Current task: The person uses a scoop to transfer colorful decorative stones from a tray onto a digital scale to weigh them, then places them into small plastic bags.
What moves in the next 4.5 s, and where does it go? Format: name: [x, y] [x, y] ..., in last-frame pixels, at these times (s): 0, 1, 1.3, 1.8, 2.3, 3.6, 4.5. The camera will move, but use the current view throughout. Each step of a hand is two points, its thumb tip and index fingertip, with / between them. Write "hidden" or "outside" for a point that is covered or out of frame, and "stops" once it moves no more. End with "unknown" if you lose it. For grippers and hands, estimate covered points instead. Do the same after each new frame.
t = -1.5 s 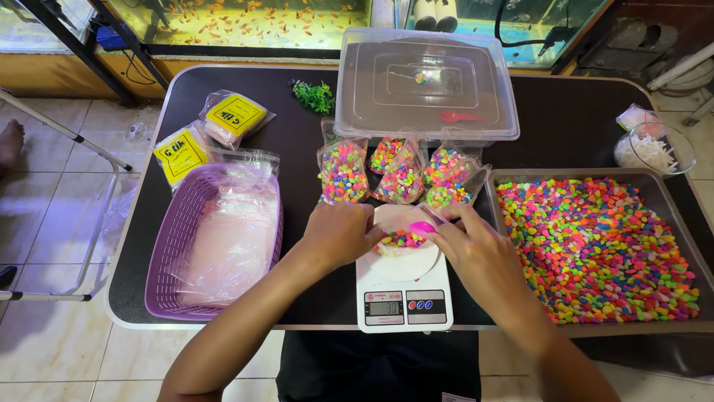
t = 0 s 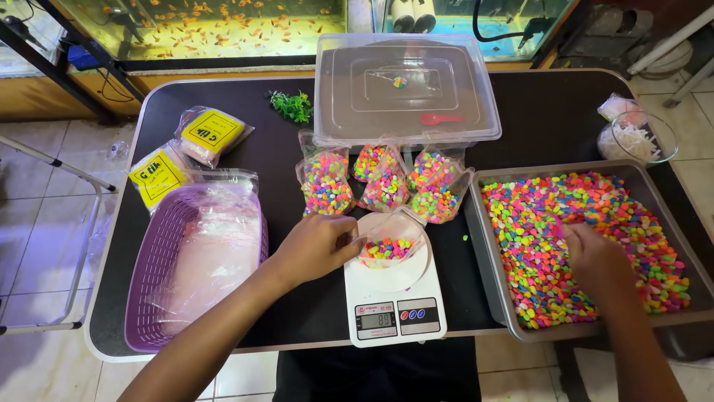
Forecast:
pink plastic scoop: [561, 231] [568, 220] [554, 217] [417, 235] [418, 236] [567, 249] [567, 246]
left hand: [364, 242]/[345, 247] [368, 233]/[341, 247] [370, 233]/[348, 249] [370, 237]/[353, 249] [369, 236]/[352, 249] [371, 231]/[349, 246] [370, 233]/[358, 235]
right hand: [568, 233]/[562, 238] [590, 226]/[582, 238] [576, 219]/[569, 229] [435, 233]/[429, 236] [429, 244]/[439, 246] [565, 256]/[572, 251] [573, 247]/[577, 248]

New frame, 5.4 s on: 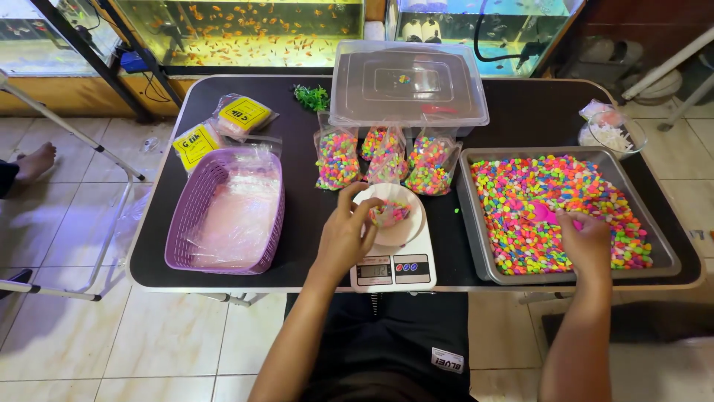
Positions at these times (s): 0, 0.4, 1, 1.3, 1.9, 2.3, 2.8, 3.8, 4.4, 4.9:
pink plastic scoop: [550, 216] [540, 215] [536, 215] [536, 214] [537, 215] [535, 215] [531, 209] [403, 188] [458, 173] [529, 197]
small clear bag partly filled with colorful stones: [389, 213] [390, 215] [393, 214] [387, 212] [392, 214] [391, 205] [369, 212] [377, 214] stops
left hand: [372, 221]/[379, 206] [392, 224]/[390, 205] [394, 217]/[402, 191] [394, 219]/[370, 182] [403, 217]/[390, 196] [400, 210]/[414, 202] [394, 224]/[411, 206] [335, 215]/[334, 207] [322, 218]/[326, 214] [320, 218]/[322, 215]
right hand: [557, 211]/[561, 215] [550, 213]/[552, 211] [547, 213]/[551, 208] [547, 213]/[547, 211] [547, 213]/[547, 212] [545, 213]/[544, 214] [539, 207]/[537, 204] [411, 184]/[414, 184] [472, 179]/[471, 175] [539, 202]/[539, 208]

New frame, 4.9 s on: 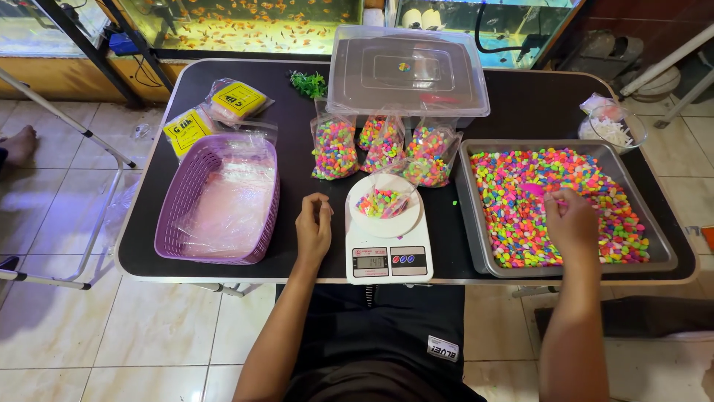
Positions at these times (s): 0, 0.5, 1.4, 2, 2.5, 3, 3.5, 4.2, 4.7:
pink plastic scoop: [538, 191] [534, 223] [538, 209] [542, 204] [541, 202] [533, 200] [438, 163] [409, 178] [406, 178]
right hand: [547, 196]/[547, 202] [532, 222]/[541, 247] [547, 205]/[556, 233] [554, 205]/[553, 231] [551, 205]/[557, 229] [548, 203]/[546, 224] [454, 160]/[447, 170] [414, 176]/[414, 178] [415, 179]/[418, 177]

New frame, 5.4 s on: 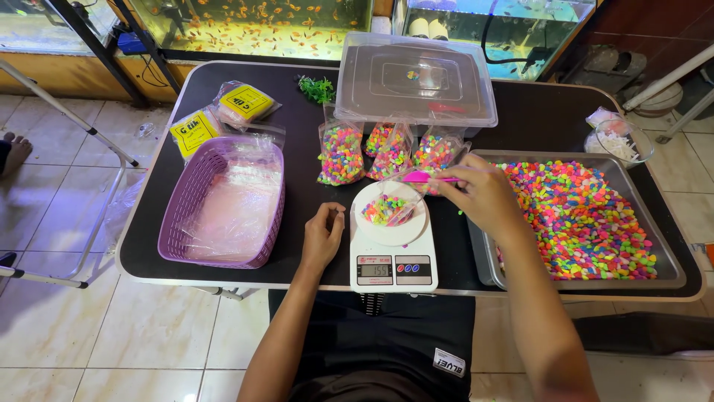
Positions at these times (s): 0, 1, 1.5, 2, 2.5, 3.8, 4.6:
pink plastic scoop: [423, 178] [513, 201] [530, 234] [539, 237] [527, 219] [534, 207] [419, 187]
right hand: [436, 186]/[436, 180] [520, 221]/[519, 208] [542, 261]/[539, 245] [554, 242]/[548, 260] [535, 218]/[535, 224] [554, 215]/[542, 225] [433, 184]/[433, 187]

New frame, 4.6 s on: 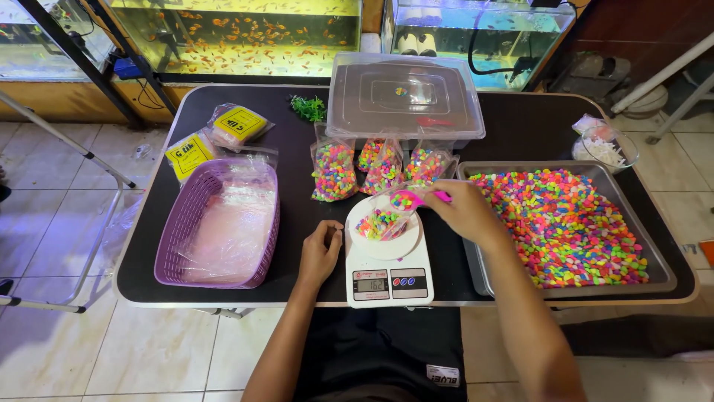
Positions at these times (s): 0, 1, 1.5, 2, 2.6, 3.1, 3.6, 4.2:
pink plastic scoop: [411, 200] [463, 187] [524, 197] [526, 215] stops
right hand: [423, 197]/[424, 200] [470, 196]/[473, 192] [522, 199]/[529, 194] [529, 218]/[530, 220] [529, 220]/[533, 223] [531, 229]/[531, 230] [531, 227]/[528, 226] [542, 223]/[538, 223]

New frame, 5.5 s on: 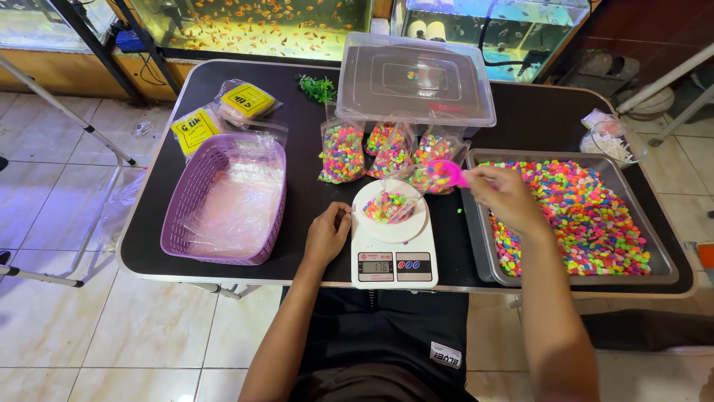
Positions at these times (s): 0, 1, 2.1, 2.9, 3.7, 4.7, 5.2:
pink plastic scoop: [450, 173] [482, 166] [497, 169] [494, 171] [529, 207] [554, 216] [549, 215]
right hand: [468, 177]/[458, 181] [493, 168]/[491, 168] [505, 170]/[504, 165] [508, 158]/[504, 174] [546, 193]/[550, 214] [558, 193]/[564, 221] [548, 200]/[552, 205]

